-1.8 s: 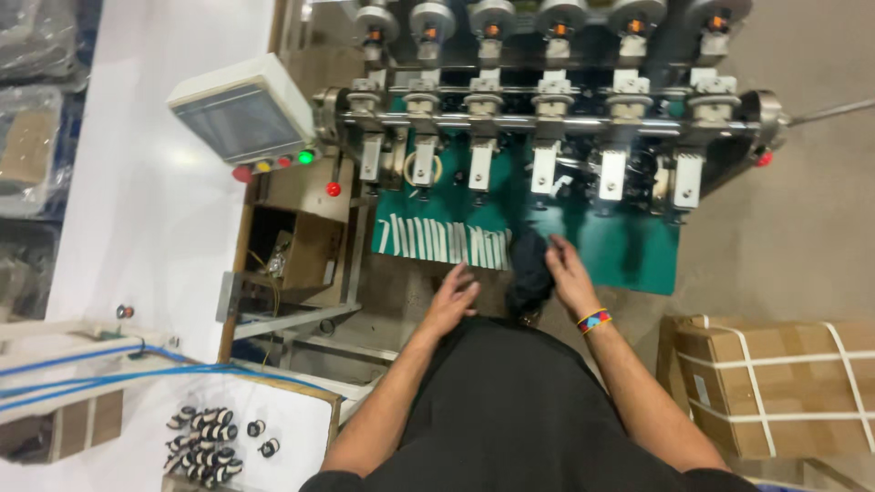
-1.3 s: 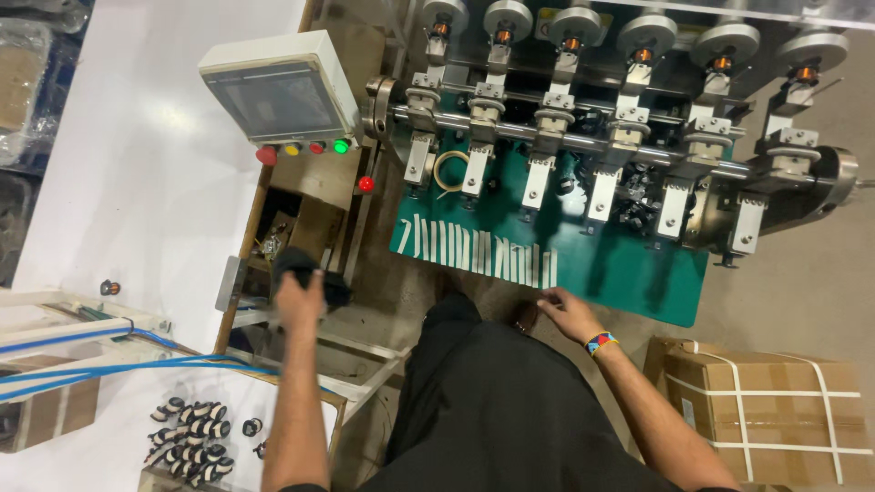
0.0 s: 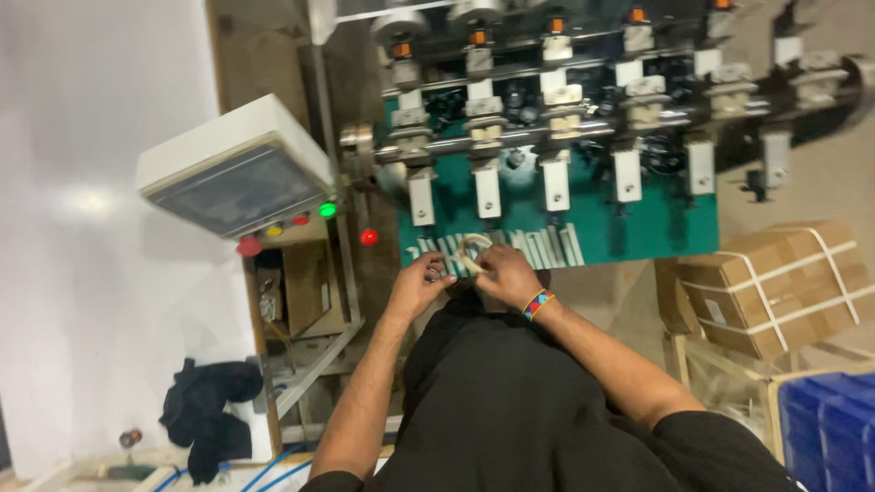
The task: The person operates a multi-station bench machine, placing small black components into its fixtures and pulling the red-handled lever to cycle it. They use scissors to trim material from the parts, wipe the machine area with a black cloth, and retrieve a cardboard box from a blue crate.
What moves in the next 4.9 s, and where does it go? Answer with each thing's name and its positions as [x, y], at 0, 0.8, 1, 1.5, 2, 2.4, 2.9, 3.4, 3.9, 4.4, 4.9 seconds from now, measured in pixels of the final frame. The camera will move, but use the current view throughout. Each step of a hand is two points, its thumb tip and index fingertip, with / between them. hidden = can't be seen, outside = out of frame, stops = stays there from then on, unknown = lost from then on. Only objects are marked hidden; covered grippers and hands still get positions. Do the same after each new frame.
blue plastic crate: [830, 430] [830, 430] [830, 430] [830, 430] [830, 430] [830, 430] [830, 430] [830, 430] [830, 430] outside outside
masking tape roll: [473, 251] [444, 191] stops
left hand: [460, 277]/[446, 252] [546, 317]/[535, 308] [548, 304]/[536, 300] [562, 308]/[535, 311] [664, 345]/[641, 326] outside outside outside outside outside outside
right hand: [472, 273]/[474, 260] [501, 272]/[494, 258] [584, 298]/[583, 290] [651, 426]/[647, 429] [676, 481]/[661, 479] outside outside outside outside outside outside

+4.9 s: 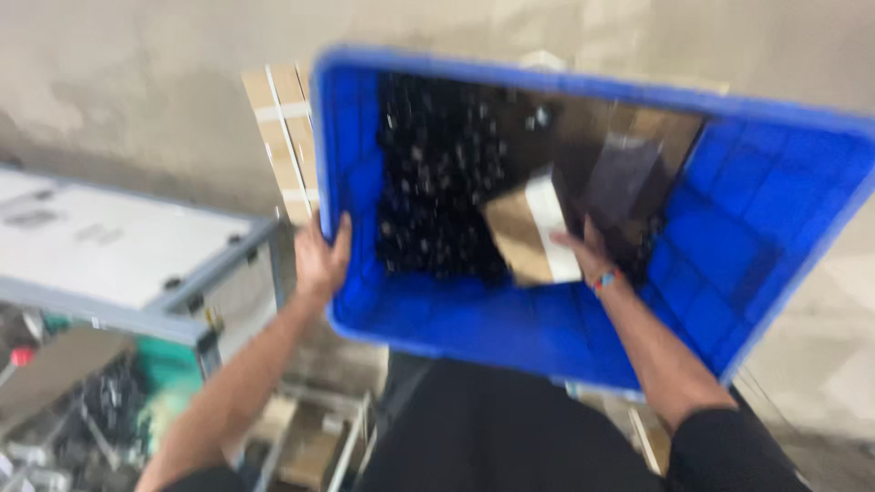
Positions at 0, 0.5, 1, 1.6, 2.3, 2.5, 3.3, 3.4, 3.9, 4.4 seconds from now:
small open cardboard box: [533, 230] [471, 229] [471, 233] [474, 235] [494, 231] [511, 229] [547, 247] [527, 277] [402, 422] hidden
blue plastic crate: [574, 219] [561, 221] [566, 213] [560, 208] stops
left hand: [351, 205]/[335, 196] [349, 213]/[339, 203] [344, 205]/[320, 189] [427, 176]/[370, 146] [444, 191]/[435, 170] [474, 195]/[450, 175] [470, 338]/[475, 321] [436, 354]/[442, 334] [346, 447]/[353, 431] [343, 463]/[346, 459]
right hand: [539, 220]/[550, 179] [478, 216]/[486, 165] [467, 222]/[465, 185] [465, 224]/[483, 192] [490, 222]/[488, 196] [514, 203]/[504, 192] [582, 226]/[588, 209] [530, 248]/[532, 229] [316, 422]/[310, 398] [284, 404]/[312, 385]

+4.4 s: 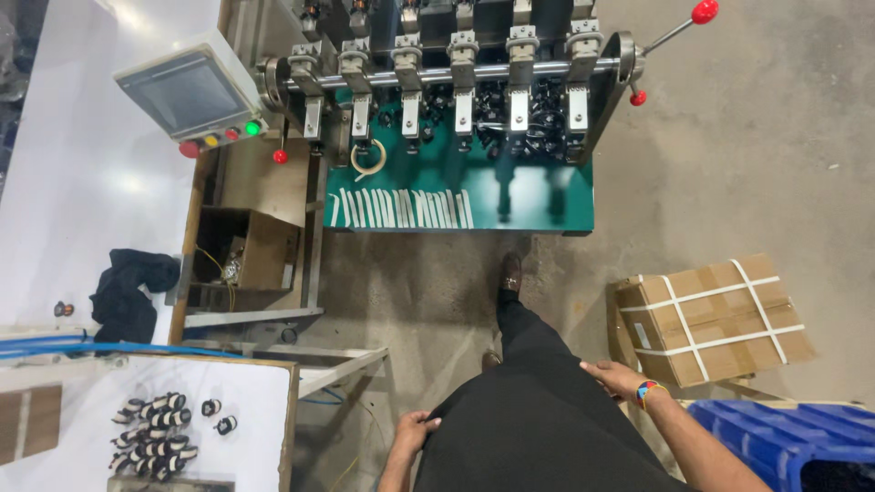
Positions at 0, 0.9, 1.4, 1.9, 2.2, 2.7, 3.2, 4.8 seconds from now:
rotating metal shaft with six fixtures: [444, 75] [444, 75] [444, 75] [444, 75] [444, 75] [444, 75] [444, 75] [449, 93]
left hand: [451, 409]/[448, 408] [404, 271]/[403, 290] [356, 249]/[374, 268] [343, 225]/[352, 243] [337, 225]/[342, 242] [271, 141]/[290, 159] [282, 111]/[312, 139] [270, 132]/[303, 147]
right hand: [567, 356]/[572, 375] [558, 270]/[543, 278] [510, 283]/[499, 286] [499, 265]/[492, 264] [506, 277]/[498, 273] [670, 88]/[663, 100] outside [651, 120]/[668, 121]

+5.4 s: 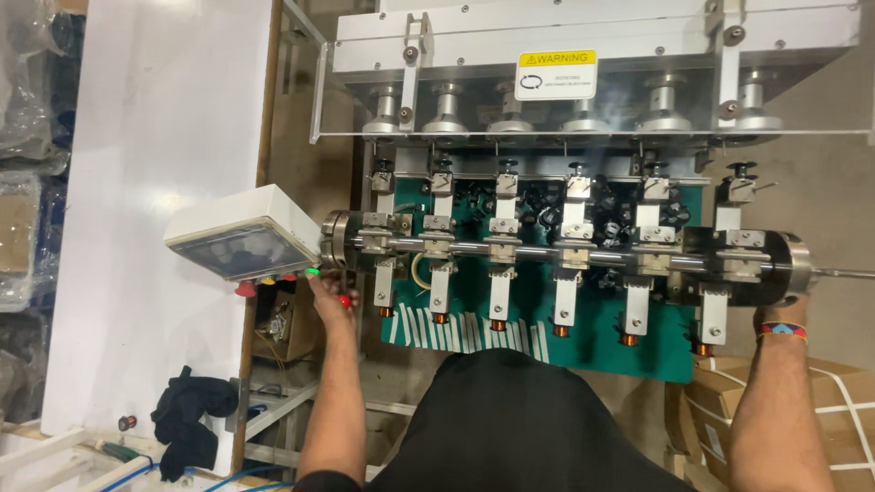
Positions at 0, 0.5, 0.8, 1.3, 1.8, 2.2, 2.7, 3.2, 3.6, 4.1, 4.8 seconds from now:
black-handled scissors: hidden hidden hidden hidden [499, 347] [493, 355] [494, 352] [512, 365] [541, 367] [772, 393] outside
long lever with red knob: [850, 275] outside stops
left hand: [300, 264]/[337, 270] [433, 345]/[442, 369] [463, 357]/[455, 366] [453, 361]/[453, 359] [444, 359]/[438, 359] [414, 394]/[415, 400] [413, 386]/[414, 390] [421, 371]/[416, 381] [450, 370]/[452, 373] [466, 401]/[465, 403] [724, 241]/[709, 236]
right hand: [757, 222]/[760, 215] [642, 326]/[646, 311] [634, 271]/[636, 246] [627, 313]/[640, 293] [501, 362]/[509, 334] [491, 365]/[498, 344] [493, 365]/[500, 345] [511, 381]/[521, 361] [543, 384]/[549, 362] [795, 417]/[767, 383] outside

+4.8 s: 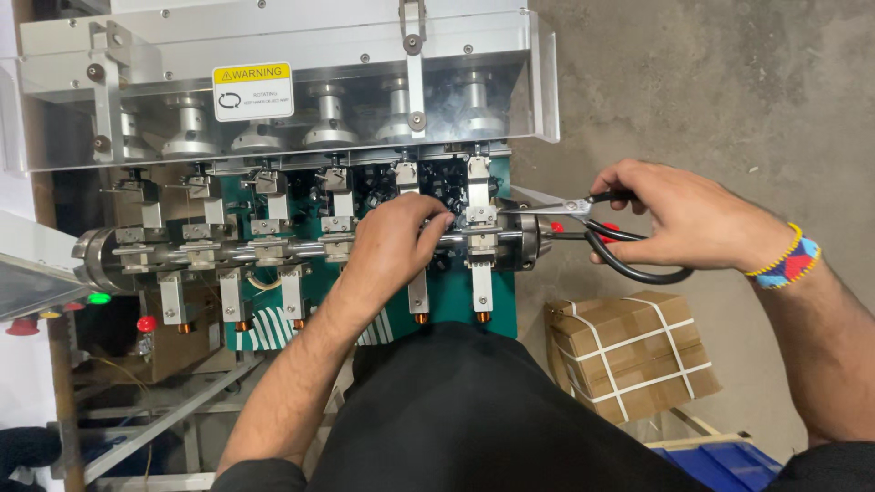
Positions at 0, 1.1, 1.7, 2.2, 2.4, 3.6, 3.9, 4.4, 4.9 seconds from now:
black-handled scissors: [595, 225] [558, 272] [512, 247] [450, 238] [477, 272] [385, 253] [420, 286] [334, 240] [324, 255]
left hand: [447, 217]/[443, 213] [485, 199]/[476, 193] [402, 171]/[399, 168] [388, 179]/[378, 180] [400, 183]/[391, 180] [322, 185]/[315, 181] [369, 205]/[360, 204] [254, 191]/[246, 195] [253, 185]/[246, 183]
right hand: [597, 256]/[602, 195] [574, 293]/[546, 249] [523, 273]/[516, 220] [465, 255]/[459, 216] [492, 291]/[475, 250] [403, 272]/[393, 233] [442, 306]/[425, 263] [341, 276]/[344, 212] [338, 271]/[331, 229]

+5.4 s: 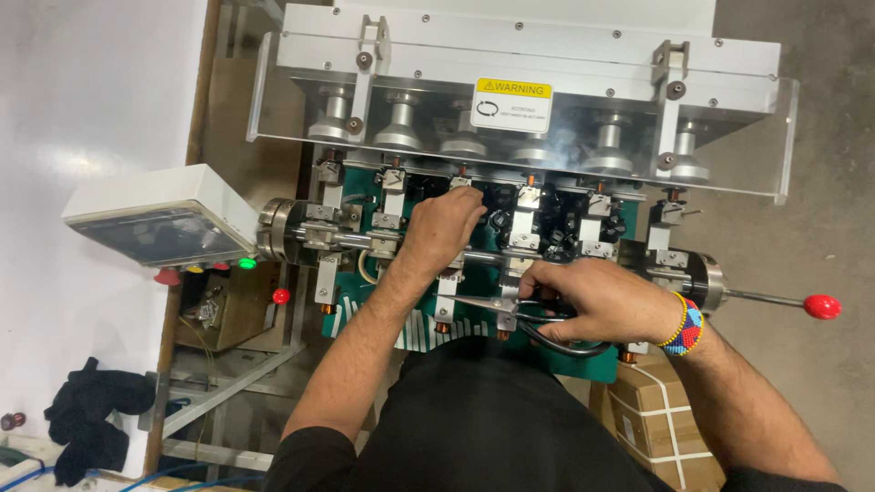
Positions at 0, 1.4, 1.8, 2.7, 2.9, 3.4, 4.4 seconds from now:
black-handled scissors: [522, 313] [396, 241] [363, 232] [503, 391] [551, 340] hidden hidden
left hand: [487, 206]/[482, 197] [335, 175]/[326, 180] [323, 176]/[315, 179] [363, 194]/[361, 187] [363, 193]/[358, 188] [534, 234]/[525, 216] [586, 202]/[568, 205]
right hand: [541, 334]/[523, 287] [407, 283]/[419, 221] [376, 250]/[381, 214] [489, 400]/[498, 381] [539, 333]/[552, 317] [576, 290]/[585, 263] [590, 413]/[594, 403]

